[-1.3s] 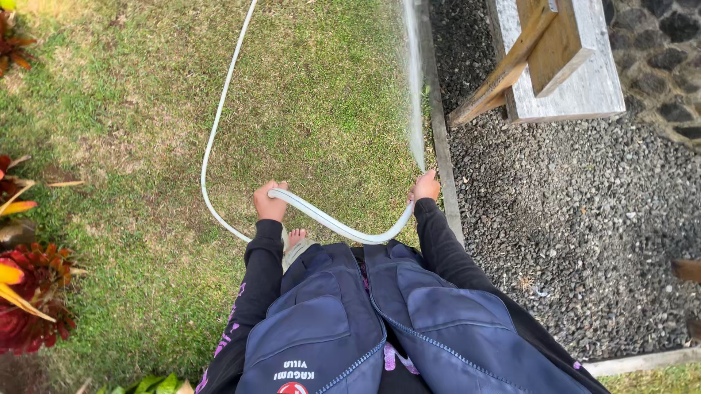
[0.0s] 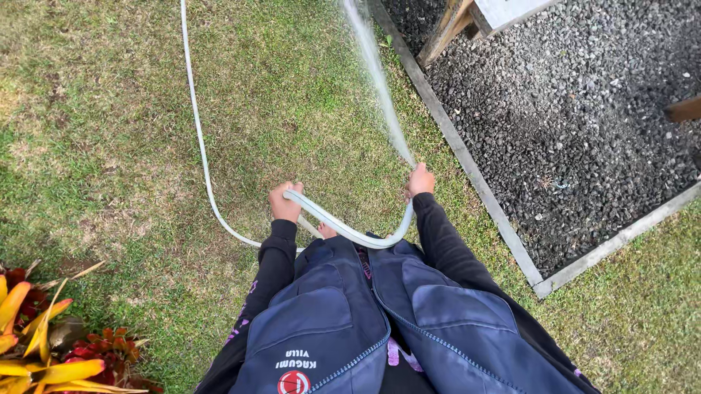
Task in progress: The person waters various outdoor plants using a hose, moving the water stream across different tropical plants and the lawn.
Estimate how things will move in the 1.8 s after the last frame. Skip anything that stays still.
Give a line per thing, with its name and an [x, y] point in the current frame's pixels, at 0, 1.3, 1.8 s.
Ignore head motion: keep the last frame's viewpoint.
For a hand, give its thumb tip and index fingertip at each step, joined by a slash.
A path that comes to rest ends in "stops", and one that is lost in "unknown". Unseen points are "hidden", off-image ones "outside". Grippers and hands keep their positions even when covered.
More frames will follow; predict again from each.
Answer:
left hand: [299, 184]/[291, 198] [297, 200]/[292, 214] [302, 197]/[296, 212]

